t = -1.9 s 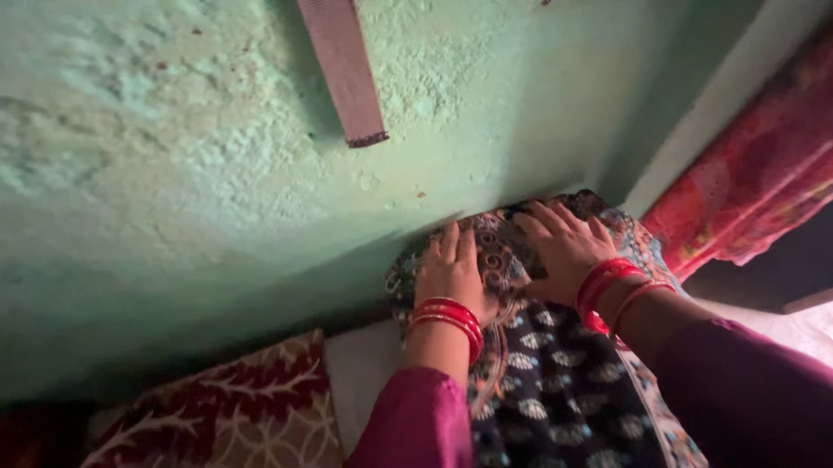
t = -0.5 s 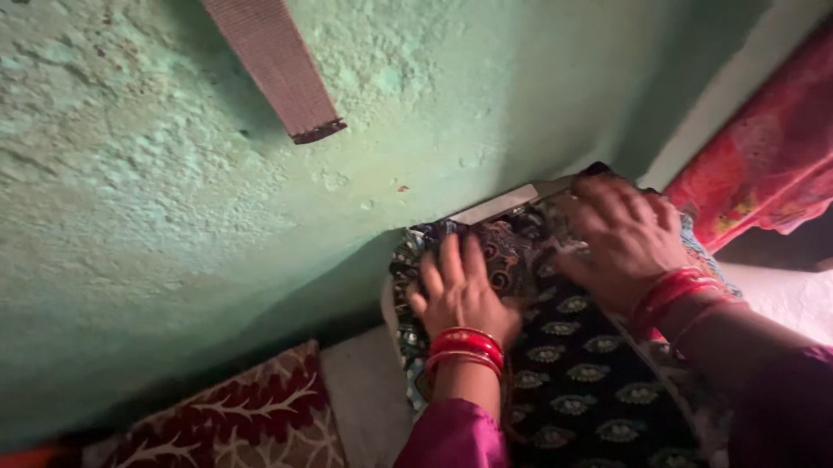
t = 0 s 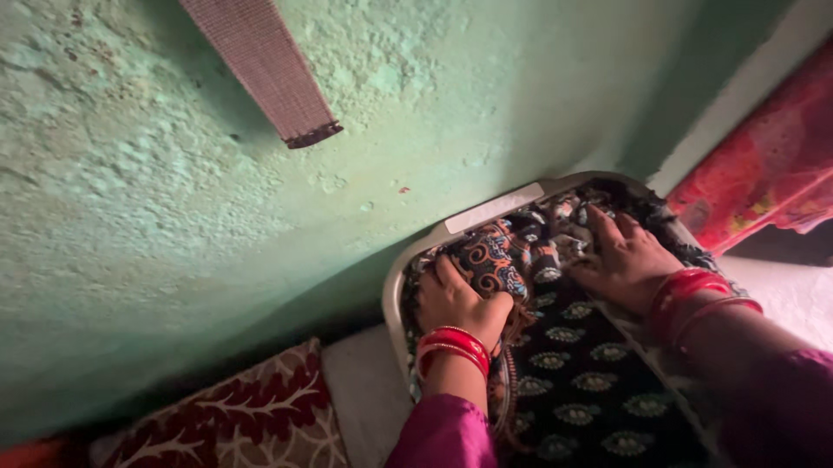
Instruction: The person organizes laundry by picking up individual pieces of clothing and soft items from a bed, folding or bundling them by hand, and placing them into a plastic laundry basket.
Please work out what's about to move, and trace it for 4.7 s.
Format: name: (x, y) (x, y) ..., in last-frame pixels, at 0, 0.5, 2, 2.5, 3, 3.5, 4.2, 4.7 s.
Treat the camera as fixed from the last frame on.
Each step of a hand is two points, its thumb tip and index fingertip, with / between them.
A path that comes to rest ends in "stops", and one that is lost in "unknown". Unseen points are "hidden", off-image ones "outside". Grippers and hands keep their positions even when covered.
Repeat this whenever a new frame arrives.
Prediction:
dark patterned shawl: (579, 351) (573, 434) outside outside outside outside hidden outside
left hand: (501, 296)/(440, 257) (483, 313)/(429, 282) outside outside outside outside outside outside
right hand: (568, 269)/(595, 201) (612, 289)/(636, 230) (707, 451)/(723, 381) outside/(750, 436) outside/(740, 430) outside/(733, 414) outside/(594, 392) outside/(592, 389)

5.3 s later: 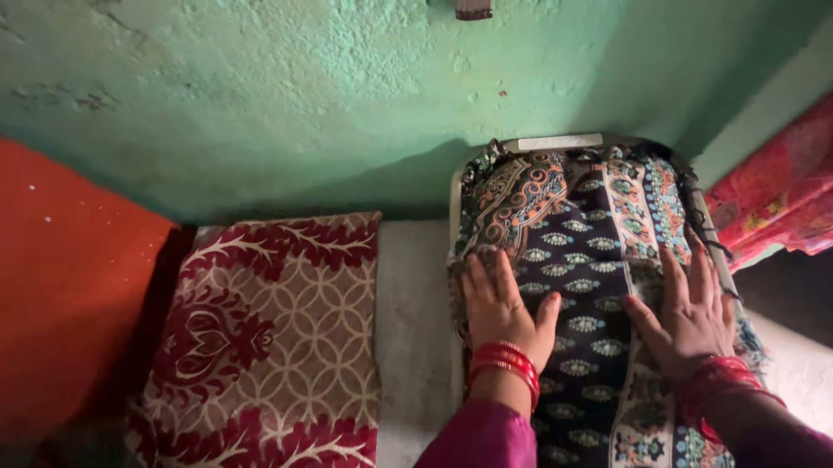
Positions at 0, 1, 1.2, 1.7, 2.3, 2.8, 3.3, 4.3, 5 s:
dark patterned shawl: (592, 299) (642, 397) stops
left hand: (556, 292)/(493, 244) (543, 276)/(470, 214) (522, 237)/(450, 152) unknown
right hand: (628, 301)/(670, 247) (600, 270)/(624, 180) (566, 222)/(577, 75) unknown

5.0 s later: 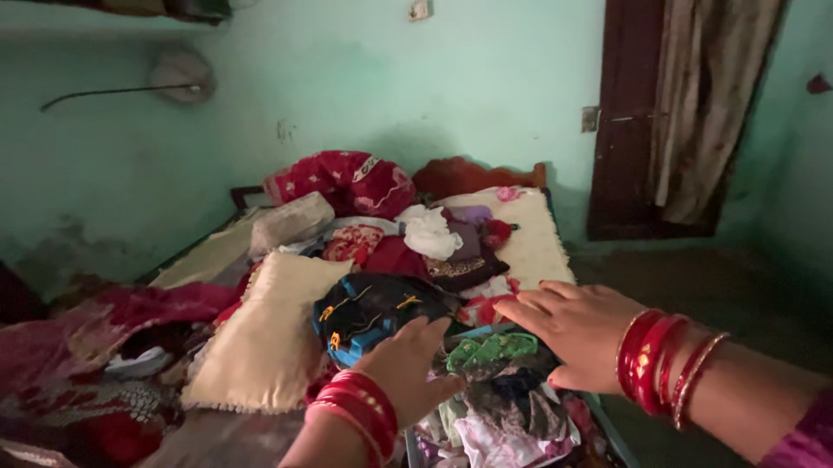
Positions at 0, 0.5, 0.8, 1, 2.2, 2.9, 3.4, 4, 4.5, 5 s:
blue-grey laundry basket full of clothes: (501, 423) (501, 423) (501, 423) (501, 423) (501, 423) (501, 423) outside outside outside outside
left hand: (458, 385)/(439, 317) (499, 406)/(469, 336) (516, 449)/(461, 371) outside/(468, 397) outside outside outside outside outside outside
right hand: (563, 376)/(506, 300) (562, 371)/(512, 316) (578, 386)/(524, 340) (564, 412)/(509, 365) outside outside outside outside outside outside

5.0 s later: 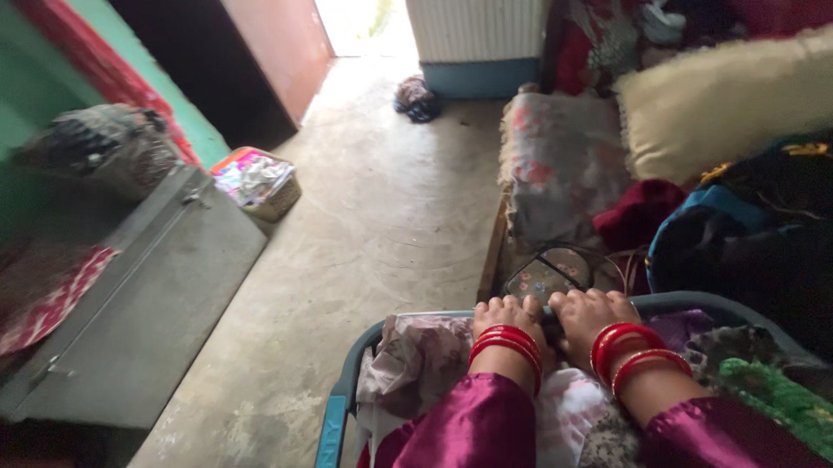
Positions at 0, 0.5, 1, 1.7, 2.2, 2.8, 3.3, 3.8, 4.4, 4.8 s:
blue-grey laundry basket full of clothes: (579, 416) (518, 467) outside (155, 405) (98, 294) (99, 159) (96, 110) (66, 71) (87, 74) (111, 104)
left hand: (547, 347)/(528, 308) (477, 406)/(437, 329) outside/(206, 403) (93, 346)/(84, 307) (35, 243)/(34, 222) (52, 123)/(52, 112) (50, 83)/(48, 77) (35, 44)/(29, 41) (47, 54)/(40, 58) (50, 68)/(28, 57)
right hand: (561, 336)/(561, 307) (476, 379)/(483, 334) outside/(246, 411) (100, 336)/(105, 300) (54, 241)/(51, 209) (52, 117)/(58, 98) (62, 82)/(61, 68) (40, 40)/(44, 31) (53, 55)/(57, 50) (70, 78)/(82, 73)

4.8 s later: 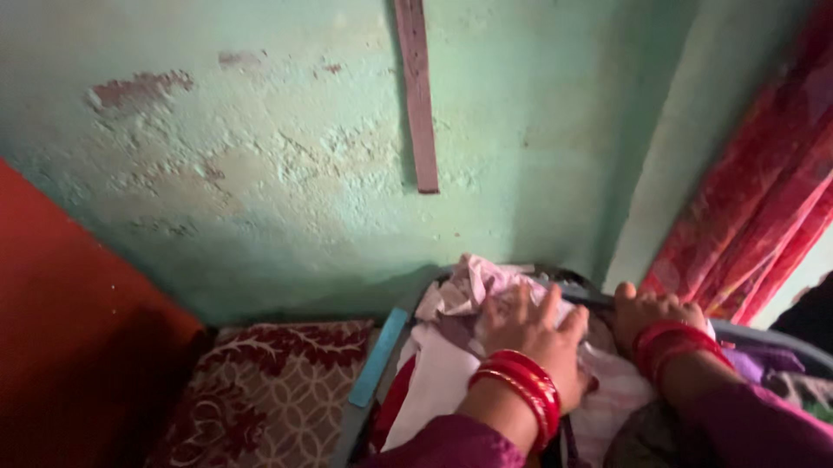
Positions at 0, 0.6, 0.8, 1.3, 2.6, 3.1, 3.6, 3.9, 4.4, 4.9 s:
blue-grey laundry basket full of clothes: (599, 403) (588, 440) (591, 442) (559, 427) (583, 419) (588, 387) (594, 393) (577, 393) (580, 396) (563, 396)
left hand: (583, 380)/(579, 309) (466, 357)/(463, 302) (460, 349)/(446, 307) (448, 348)/(453, 326) (650, 408)/(577, 331) (656, 402)/(610, 344) (562, 372)/(567, 328) (548, 371)/(560, 337) (535, 377)/(536, 333) (516, 354)/(498, 311)
right hand: (599, 305)/(628, 297) (544, 397)/(537, 316) (542, 390)/(538, 310) (521, 367)/(518, 317) (563, 310)/(577, 293) (604, 265)/(618, 261) (626, 299)/(617, 261) (619, 300)/(617, 272) (603, 297)/(607, 272) (558, 296)/(553, 249)

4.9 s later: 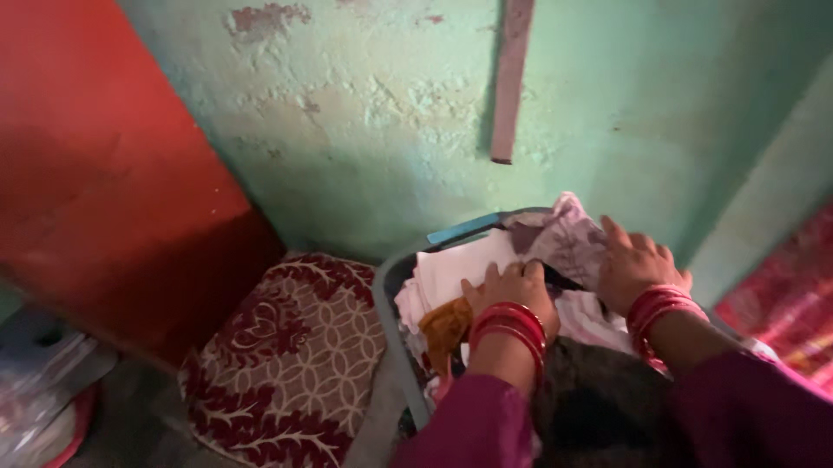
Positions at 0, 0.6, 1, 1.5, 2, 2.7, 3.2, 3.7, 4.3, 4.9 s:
blue-grey laundry basket full of clothes: (579, 358) (534, 317) (531, 315) (575, 300) (584, 324) (609, 383) (581, 362) (599, 394) (584, 376) (589, 381)
left hand: (542, 305)/(536, 266) (520, 279)/(502, 248) (516, 281)/(516, 260) (573, 274)/(574, 233) (553, 304)/(550, 261) (631, 333)/(601, 296) outside/(564, 365) (517, 460)/(570, 403) outside/(573, 369) (576, 385)/(567, 300)
right hand: (602, 269)/(611, 224) (494, 234)/(475, 201) (493, 226)/(492, 208) (567, 190)/(570, 171) (578, 256)/(584, 223) (622, 388)/(635, 327) outside/(587, 359) outside/(582, 395) outside/(595, 381) (590, 467)/(601, 333)

